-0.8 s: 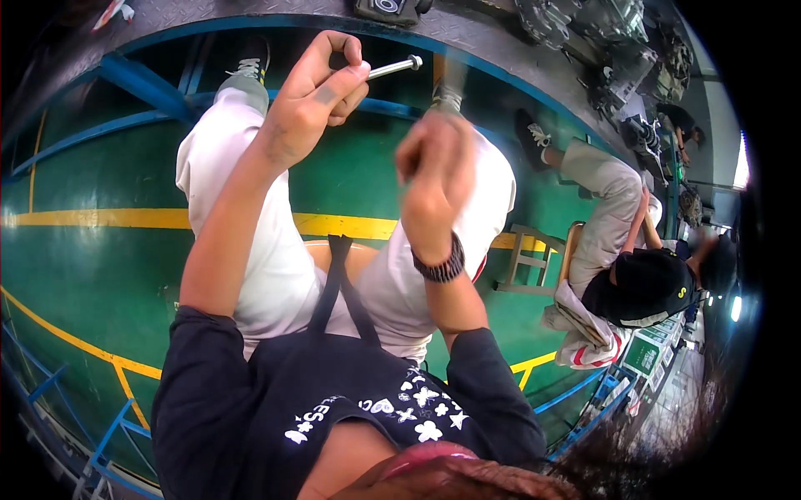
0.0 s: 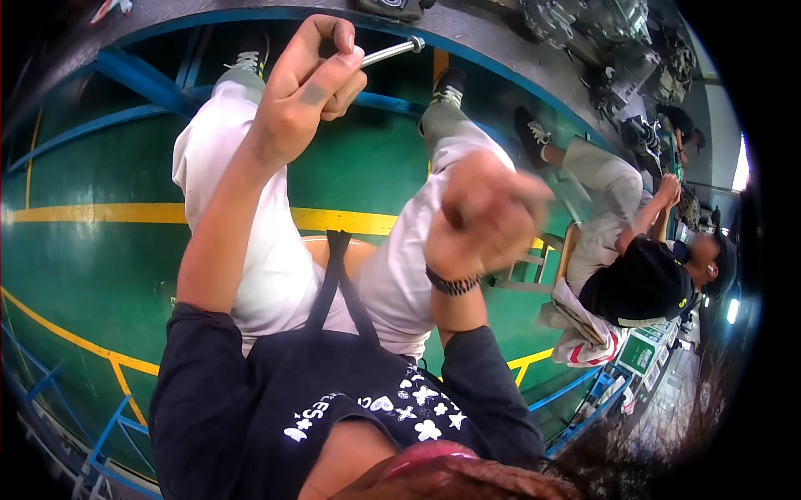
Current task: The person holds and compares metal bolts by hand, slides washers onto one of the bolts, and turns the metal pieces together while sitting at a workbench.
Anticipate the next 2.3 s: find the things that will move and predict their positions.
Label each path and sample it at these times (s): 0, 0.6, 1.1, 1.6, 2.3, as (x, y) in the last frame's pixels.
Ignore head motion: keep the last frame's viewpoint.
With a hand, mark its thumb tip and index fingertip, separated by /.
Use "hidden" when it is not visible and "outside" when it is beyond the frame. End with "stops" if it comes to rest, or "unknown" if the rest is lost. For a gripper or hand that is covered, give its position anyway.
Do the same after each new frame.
long silver bolt: (569, 197) hidden hidden (419, 68) outside
left hand: (359, 58)/(359, 48) (358, 54)/(358, 47) (349, 49)/(355, 44) (357, 61)/(358, 55) (382, 36)/(400, 20)
right hand: (475, 152)/(454, 144) (502, 161)/(485, 131) (540, 202)/(531, 179) (438, 110)/(425, 120) outside/(474, 5)

